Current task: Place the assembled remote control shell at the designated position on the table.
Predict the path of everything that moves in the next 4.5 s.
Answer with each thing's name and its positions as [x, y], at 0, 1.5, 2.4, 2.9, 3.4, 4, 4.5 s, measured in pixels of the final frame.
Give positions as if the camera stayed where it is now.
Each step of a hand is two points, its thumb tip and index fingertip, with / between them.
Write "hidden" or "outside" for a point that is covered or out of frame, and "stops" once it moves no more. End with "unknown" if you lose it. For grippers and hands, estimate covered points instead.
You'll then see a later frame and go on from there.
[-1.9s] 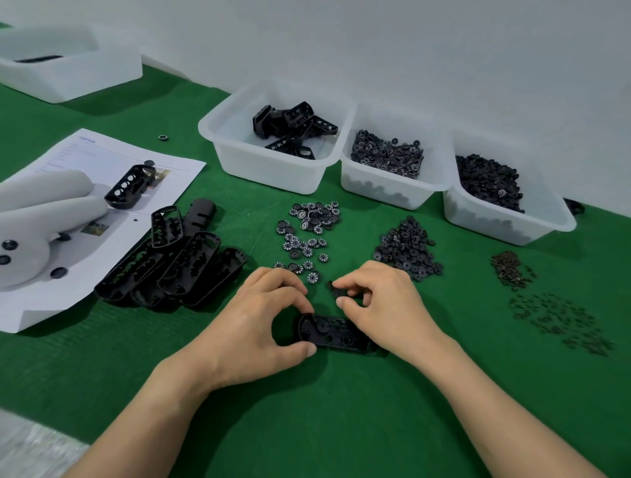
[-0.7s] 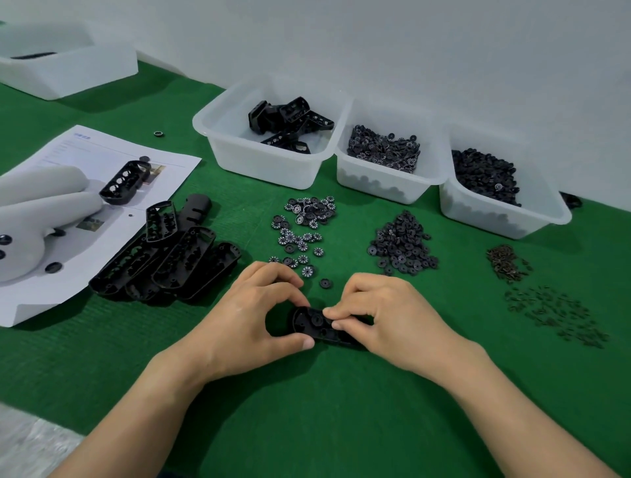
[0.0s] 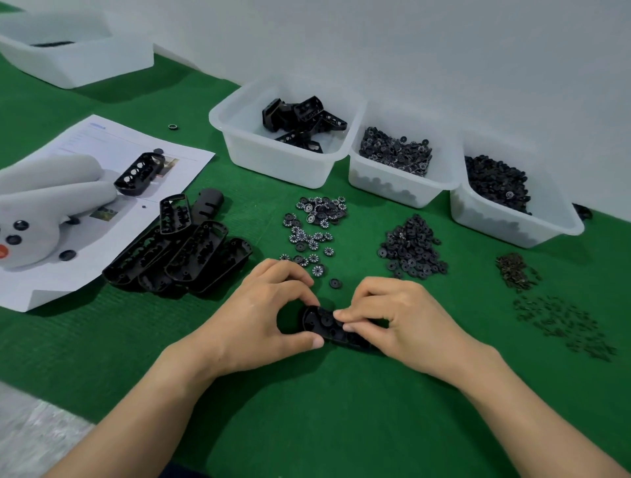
black oblong plastic shell: [338, 328] [339, 327] [383, 330] [419, 342] stops
small black gear wheel: [335, 284] [352, 325] hidden hidden hidden hidden hidden
small black washer: hidden hidden [412, 288] [419, 299] [419, 312] hidden hidden
left hand: [327, 341]/[322, 308] [324, 342]/[322, 309] [372, 341]/[361, 304] [406, 356]/[396, 320] stops
right hand: [341, 325]/[333, 318] [355, 331]/[346, 322] [434, 307]/[426, 301] [417, 304]/[416, 298] [415, 317]/[415, 312] [408, 307]/[397, 296] [409, 293]/[405, 289]

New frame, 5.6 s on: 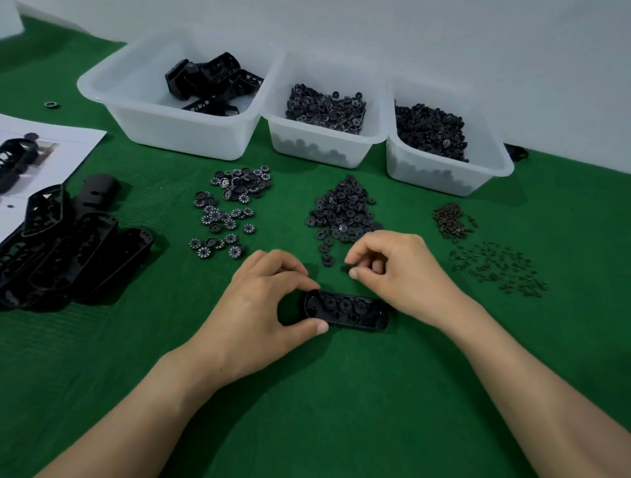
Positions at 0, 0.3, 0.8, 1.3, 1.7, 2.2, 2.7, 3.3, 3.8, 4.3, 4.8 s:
black oblong plastic shell: [344, 310] [344, 310] [344, 309] [343, 309] [369, 319] [521, 352] [531, 350] [522, 345] [523, 345] [520, 342] [564, 343]
small black washer: [347, 268] [346, 269] [359, 305] hidden hidden hidden hidden hidden hidden hidden hidden
tiny metal spring: hidden hidden hidden hidden hidden hidden [537, 302] [550, 316] [552, 315] [527, 326] [551, 297]
left hand: [330, 325]/[322, 289] [330, 326]/[322, 291] [333, 326]/[320, 292] [329, 326]/[321, 291] [357, 338]/[344, 299] [514, 362]/[494, 321] [526, 363]/[502, 324] [513, 356]/[494, 320] [512, 356]/[494, 319] [522, 359]/[496, 312] [557, 304]/[547, 307]
right hand: [350, 271]/[346, 267] [343, 273]/[342, 270] [360, 312]/[352, 300] [364, 305]/[351, 291] [425, 320]/[409, 307] [556, 307]/[550, 299] [534, 303]/[536, 306] [554, 320]/[543, 309] [548, 317]/[553, 320] [525, 328]/[534, 334] [544, 299]/[549, 298]

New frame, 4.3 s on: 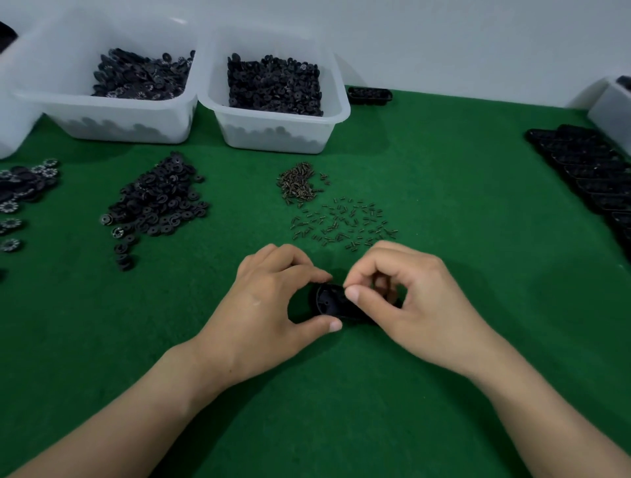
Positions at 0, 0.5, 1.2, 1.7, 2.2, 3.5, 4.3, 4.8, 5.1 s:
tiny metal spring: [345, 289] [339, 255] [346, 290] [341, 296] [340, 297] [350, 298] hidden hidden hidden
tiny metal spring: hidden hidden hidden hidden hidden hidden [353, 247] [353, 256] [368, 272]
left hand: [347, 324]/[333, 277] [339, 262]/[342, 267] [344, 327]/[337, 281] [339, 325]/[331, 286] [340, 324]/[331, 286] [345, 324]/[337, 283] stops
right hand: [346, 291]/[349, 296] [335, 259]/[335, 257] [347, 295]/[346, 294] [344, 297]/[343, 298] [346, 295]/[341, 299] [351, 301]/[345, 297] [358, 247]/[350, 243] [352, 254]/[346, 253] [368, 274]/[370, 278]

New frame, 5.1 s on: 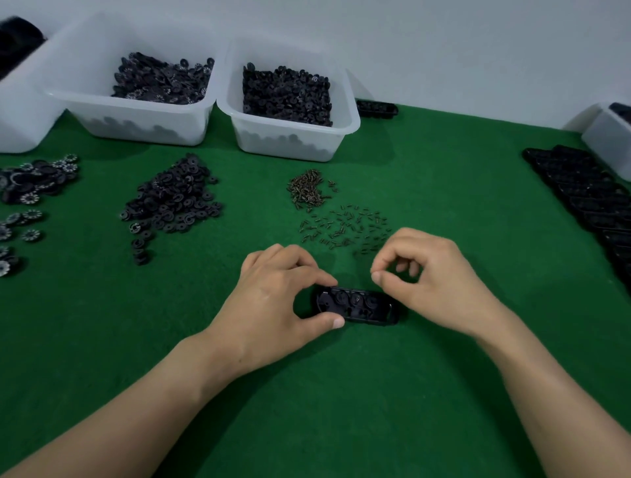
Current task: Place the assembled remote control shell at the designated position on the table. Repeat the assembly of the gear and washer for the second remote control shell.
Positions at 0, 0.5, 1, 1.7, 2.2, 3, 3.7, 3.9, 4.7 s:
black oblong plastic shell: [357, 306] [358, 305] [359, 306] [386, 233] [391, 129] [382, 118] [382, 118] hidden hidden
tiny metal spring: [373, 275] [371, 297] [373, 299] hidden hidden hidden hidden hidden hidden
left hand: [349, 319]/[340, 281] [346, 318]/[339, 282] [349, 320]/[338, 284] [368, 247]/[362, 197] [393, 149]/[384, 126] [396, 150]/[398, 125] outside outside outside
right hand: [373, 277]/[375, 281] [372, 302]/[371, 301] [382, 299]/[372, 300] [402, 256]/[409, 255] [403, 144]/[404, 143] [404, 145]/[400, 137] outside outside outside

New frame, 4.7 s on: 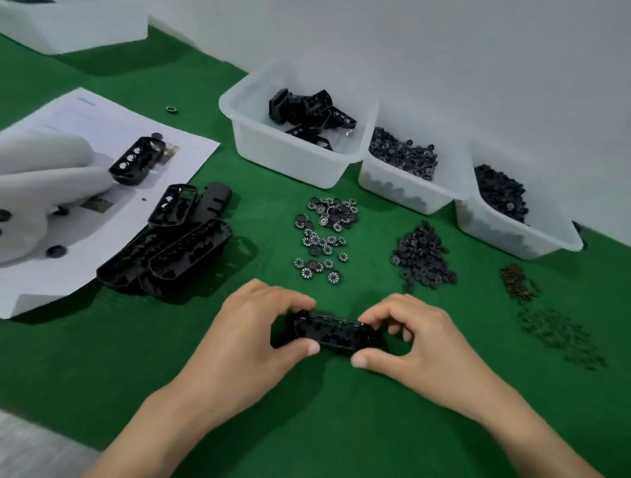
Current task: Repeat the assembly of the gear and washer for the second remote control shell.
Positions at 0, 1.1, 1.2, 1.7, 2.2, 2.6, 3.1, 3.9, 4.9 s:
black oblong plastic shell: [335, 332] [334, 339] [334, 338] [333, 338] [336, 338] [335, 337] [335, 338] [335, 338] [407, 350]
small black gear wheel: [333, 278] [341, 290] [329, 315] [318, 327] hidden hidden hidden hidden hidden
small black gear wheel: hidden [337, 273] [337, 273] [337, 273] [343, 278] [336, 330] hidden hidden hidden
small black gear wheel: hidden [327, 265] [327, 265] [327, 265] [327, 265] [327, 265] [326, 263] [354, 332] hidden
left hand: [324, 345]/[325, 300] [324, 360]/[313, 315] [323, 361]/[311, 318] [323, 362]/[313, 321] [322, 362]/[312, 318] [323, 359]/[312, 318] [323, 359]/[313, 317] [322, 360]/[313, 317] [397, 361]/[386, 312]
right hand: [351, 363]/[356, 331] [335, 294]/[339, 291] [329, 318]/[328, 311] [315, 335]/[313, 327] [340, 281]/[341, 278] [338, 331]/[333, 323] [324, 265]/[316, 256] [353, 336]/[347, 325] [430, 324]/[427, 318]

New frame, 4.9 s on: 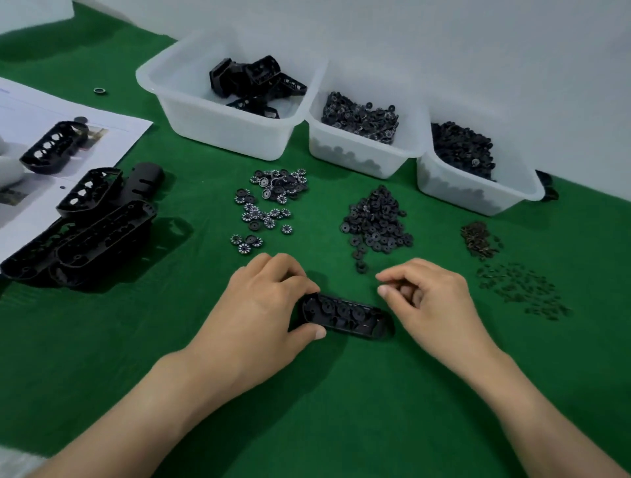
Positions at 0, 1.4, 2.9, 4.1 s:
black oblong plastic shell: [344, 316] [382, 314] stops
small black washer: [362, 267] [380, 289] hidden hidden
small black washer: hidden [363, 268] [365, 271] [382, 306]
left hand: [335, 329]/[327, 281] [372, 329]/[356, 292] stops
right hand: [379, 290]/[375, 283] [377, 294]/[377, 290] [365, 276]/[364, 273] [382, 311]/[377, 304]

